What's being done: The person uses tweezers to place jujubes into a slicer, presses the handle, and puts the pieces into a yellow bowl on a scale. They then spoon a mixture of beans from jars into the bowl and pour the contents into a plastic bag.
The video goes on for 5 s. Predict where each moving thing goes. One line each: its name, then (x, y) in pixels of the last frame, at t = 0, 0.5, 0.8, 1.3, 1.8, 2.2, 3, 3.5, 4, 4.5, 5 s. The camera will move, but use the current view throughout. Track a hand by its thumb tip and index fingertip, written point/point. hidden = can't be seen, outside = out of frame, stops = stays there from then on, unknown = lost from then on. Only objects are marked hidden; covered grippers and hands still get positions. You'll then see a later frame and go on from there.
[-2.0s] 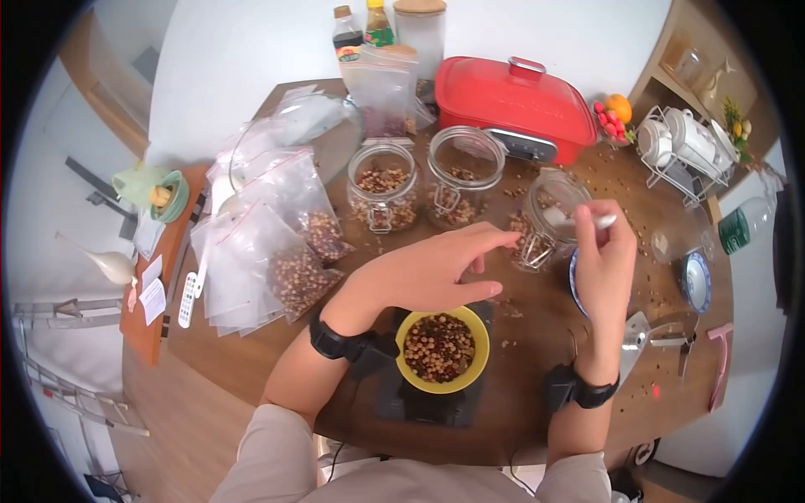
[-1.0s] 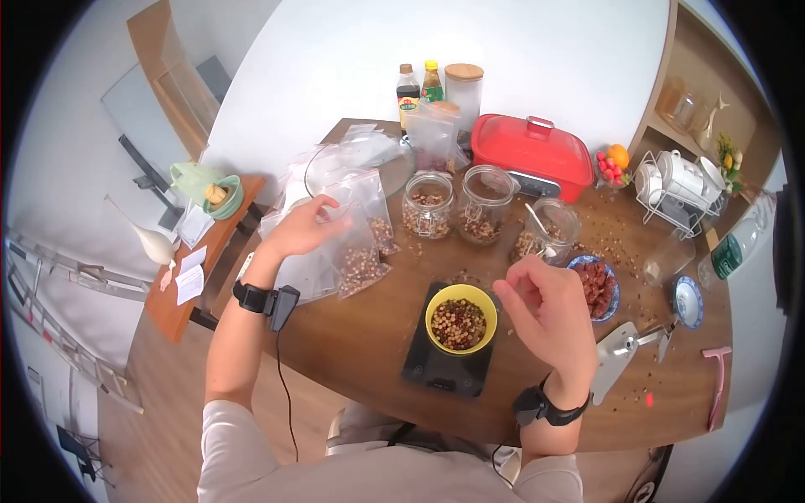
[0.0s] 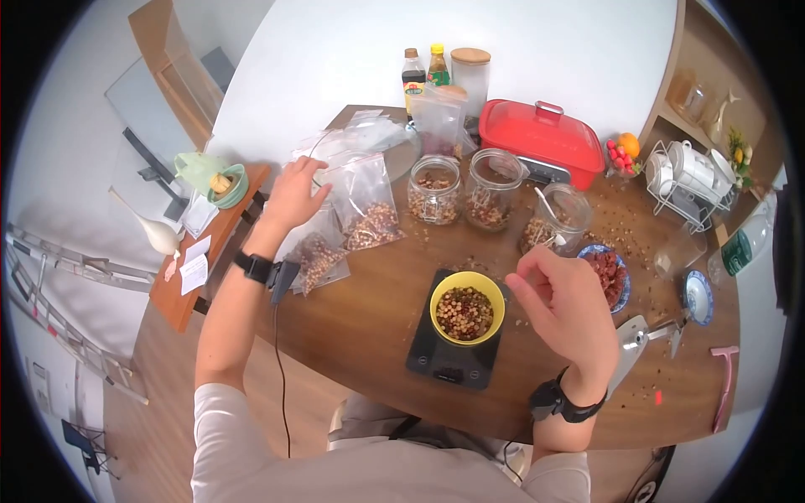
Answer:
yellow bowl: (467, 308) (467, 308) (467, 308) (467, 301) (494, 244) (493, 204) (471, 202) (478, 208) (473, 204) stops
clear zip bag of mixed beans: (366, 202) (377, 216) (402, 257) (406, 257) (429, 246) (441, 251) (432, 251) stops
left hand: (326, 188)/(322, 175) (366, 211)/(360, 208) (404, 253)/(396, 252) (405, 249)/(406, 247) (429, 249)/(421, 242) (451, 249)/(424, 246) (446, 244)/(413, 241) (430, 233)/(415, 234) (425, 224)/(414, 218) (436, 215)/(433, 209) (431, 212)/(428, 207)
right hand: (511, 281)/(528, 282) (515, 285)/(529, 279) (501, 283)/(511, 280) (492, 280)/(503, 295) (529, 221)/(517, 238) (547, 185)/(527, 193) (513, 182)/(516, 213) (504, 197)/(534, 225) (494, 193)/(529, 222) (495, 192)/(532, 220) (489, 193)/(525, 218)

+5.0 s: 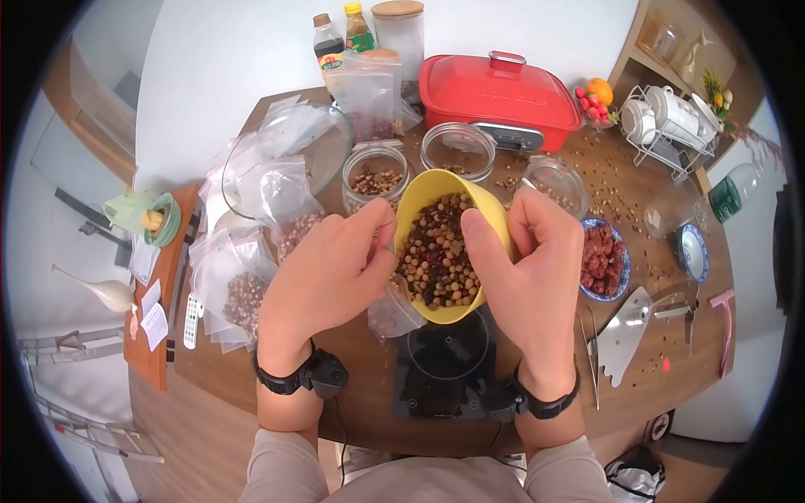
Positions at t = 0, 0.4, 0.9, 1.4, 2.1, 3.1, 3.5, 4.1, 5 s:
yellow bowl: (449, 246) (446, 247) (436, 247) (434, 247) (433, 245) (422, 247) (413, 248) (400, 252) (367, 258)
left hand: (380, 250)/(373, 246) (375, 251)/(371, 246) (367, 248)/(359, 243) (369, 251)/(363, 243) (368, 250)/(362, 243) (364, 253)/(360, 242) (361, 253)/(357, 243) (355, 249)/(344, 246) (341, 253)/(325, 268)
right hand: (468, 218)/(531, 252) (460, 223)/(525, 254) (444, 235)/(513, 262) (440, 237)/(509, 265) (435, 243)/(505, 266) (413, 253)/(492, 276) (407, 259)/(487, 282) (398, 266)/(485, 290) (372, 289)/(466, 296)

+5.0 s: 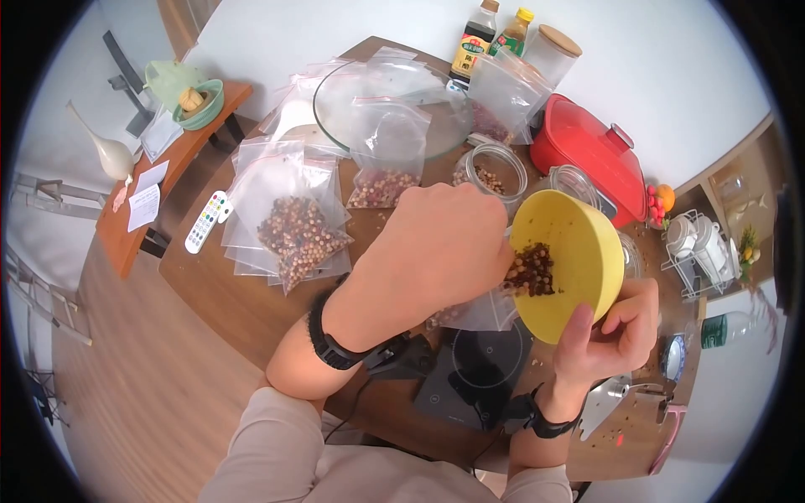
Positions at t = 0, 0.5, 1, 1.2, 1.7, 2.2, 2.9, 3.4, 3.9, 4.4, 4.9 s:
yellow bowl: (565, 265) (568, 264) (573, 267) (568, 264) (624, 259) (512, 362) (501, 348) stops
clear zip bag of mixed beans: (482, 306) (484, 302) (487, 294) (489, 292) (487, 287) (480, 315) (446, 425) (429, 331) (617, 456) stops
clear zip bag of reddish beans: (386, 156) (386, 156) (386, 156) (386, 156) (386, 156) (386, 156) (386, 156) (386, 156) (392, 165) (431, 143) (427, 276)
left hand: (496, 240)/(464, 245) (490, 241)/(460, 247) (485, 239)/(456, 246) (479, 236)/(458, 241) (490, 241)/(478, 236) (503, 288)/(488, 275) (351, 202)/(339, 193) (283, 203)/(276, 186) (394, 160)/(403, 120) (456, 98)/(441, 90) (450, 250)/(462, 202)
right hand: (569, 294)/(608, 325) (564, 301)/(607, 333) (547, 315)/(598, 338) (545, 304)/(596, 331) (663, 301)/(652, 294) (548, 366)/(538, 385) (539, 376)/(540, 379) (551, 361)/(550, 363) (541, 360)/(544, 362) (549, 360)/(552, 362) (547, 366)/(551, 367)

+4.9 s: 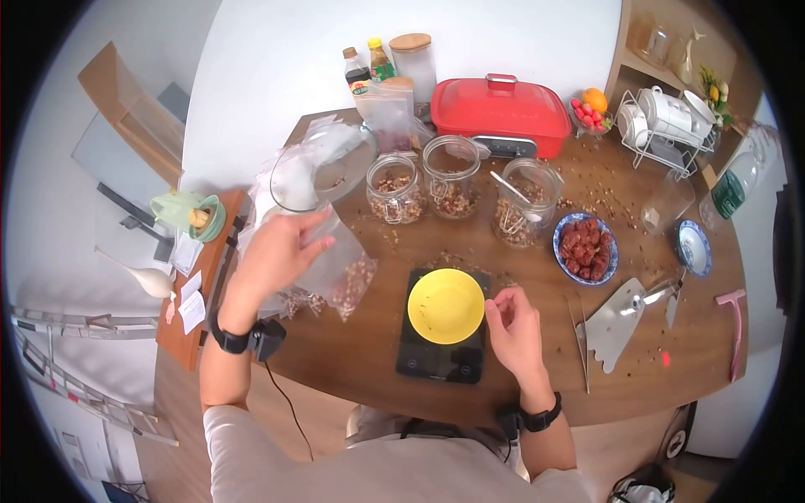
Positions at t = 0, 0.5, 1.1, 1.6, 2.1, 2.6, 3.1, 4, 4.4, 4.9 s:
clear zip bag of reddish beans: (335, 264) (352, 257) stops
metal tweezers: (581, 345) (580, 337) (578, 327) (594, 277) (582, 267) (594, 284) (607, 302) (626, 343) (639, 348) (621, 357)
metal lever slicer: (616, 321) (616, 321) (616, 321) (616, 321) (616, 321) (616, 321) (616, 321) (616, 321) (614, 327) (600, 335)
red jujube: hidden hidden hidden hidden hidden hidden (606, 268) (623, 312) (621, 319) (617, 328)
left hand: (326, 242)/(327, 213) (360, 285)/(355, 269) (420, 301)/(410, 304) (483, 307)/(475, 305) (505, 300)/(505, 290) (634, 276)/(633, 262) (552, 221)/(579, 176) (615, 267)/(612, 257) (679, 307)/(648, 317) (650, 344)/(623, 372)
right hand: (488, 304)/(498, 304) (544, 308)/(557, 310) (576, 343)/(592, 337) (593, 298)/(606, 293) (582, 277)/(594, 280) (589, 281)/(599, 283) (607, 320)/(617, 325) (622, 355)/(629, 362) (636, 351)/(643, 356) (620, 368)/(628, 372)

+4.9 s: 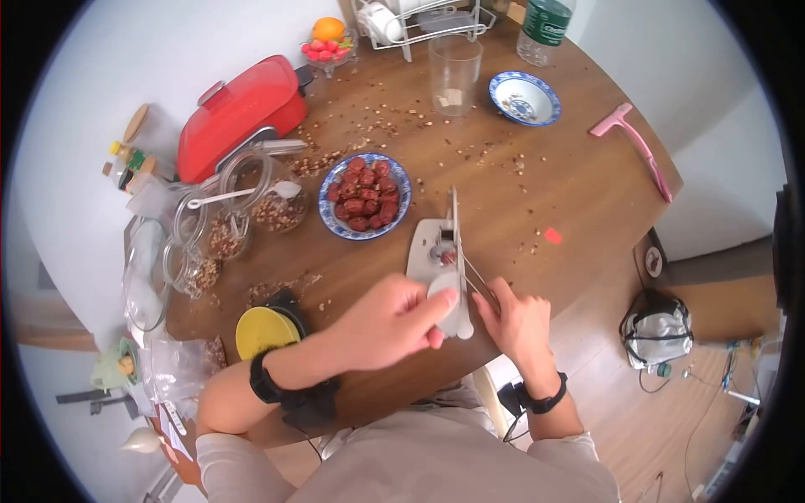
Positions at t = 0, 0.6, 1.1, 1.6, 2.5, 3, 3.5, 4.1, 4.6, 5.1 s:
metal tweezers: (477, 280) (383, 297) (342, 273) (354, 273) (350, 274) (348, 274) (350, 276) (353, 278) (363, 279) (334, 311)
metal lever slicer: (439, 269) (355, 304) (336, 299) (335, 296) (335, 296) (335, 296) (325, 275) (334, 285) (332, 277) (296, 272)
red jujube: (447, 257) (340, 289) (323, 286) (306, 283) (319, 271) (322, 274) (322, 271) (323, 270) (316, 276) (292, 315)
left hand: (453, 293)/(434, 341) (318, 336)/(341, 372) (270, 306)/(301, 346) (233, 289)/(243, 308) (282, 334)/(265, 314) (295, 341)/(279, 329) (332, 323)/(319, 316) (377, 333)/(358, 334) (380, 332)/(359, 334) (373, 334)/(346, 334)
right hand: (479, 296)/(493, 295) (398, 310)/(413, 297) (361, 287)/(375, 269) (365, 285)/(378, 272) (366, 286)/(380, 275) (376, 279)/(379, 269) (374, 283)/(377, 271) (378, 289)/(380, 276) (376, 288)/(376, 274) (361, 331)/(363, 320)

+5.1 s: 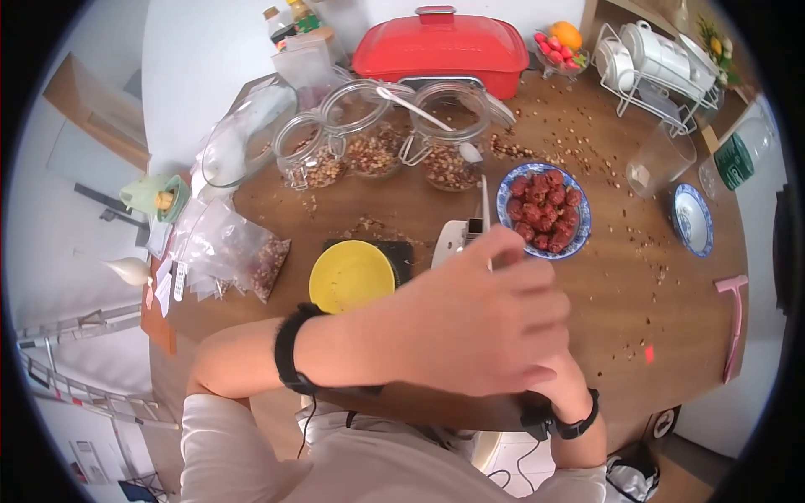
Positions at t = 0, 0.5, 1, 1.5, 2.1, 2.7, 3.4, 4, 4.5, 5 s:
metal tweezers: (456, 304) (405, 315) (501, 316) (563, 241) (533, 272) (498, 282) (497, 286) (505, 283) (484, 296) (461, 311)
metal lever slicer: (459, 243) (464, 282) (464, 282) (464, 282) (464, 282) (471, 266) (461, 273) (466, 256) (458, 267) (449, 281)
red jujube: (415, 281) (366, 300) (349, 286) stops
red jujube: hidden hidden hidden hidden (498, 247) (474, 257) (467, 258) (471, 247) (447, 267) (421, 288)
left hand: (545, 373)/(521, 359) (413, 411)/(414, 405) (369, 374)/(380, 369) (409, 351)/(400, 342) (459, 388)/(418, 379) (512, 381)/(504, 363) (486, 377)/(476, 361) (487, 355)/(480, 341) (545, 346)/(526, 324) (303, 300)/(286, 310)
right hand: (480, 344)/(488, 334) (425, 336)/(437, 321) (505, 332)/(517, 317) (571, 267)/(587, 258) (544, 295)/(560, 290) (510, 304)/(527, 297) (505, 303)/(522, 298) (506, 298)/(526, 298) (499, 313)/(509, 302) (472, 332)/(490, 329)

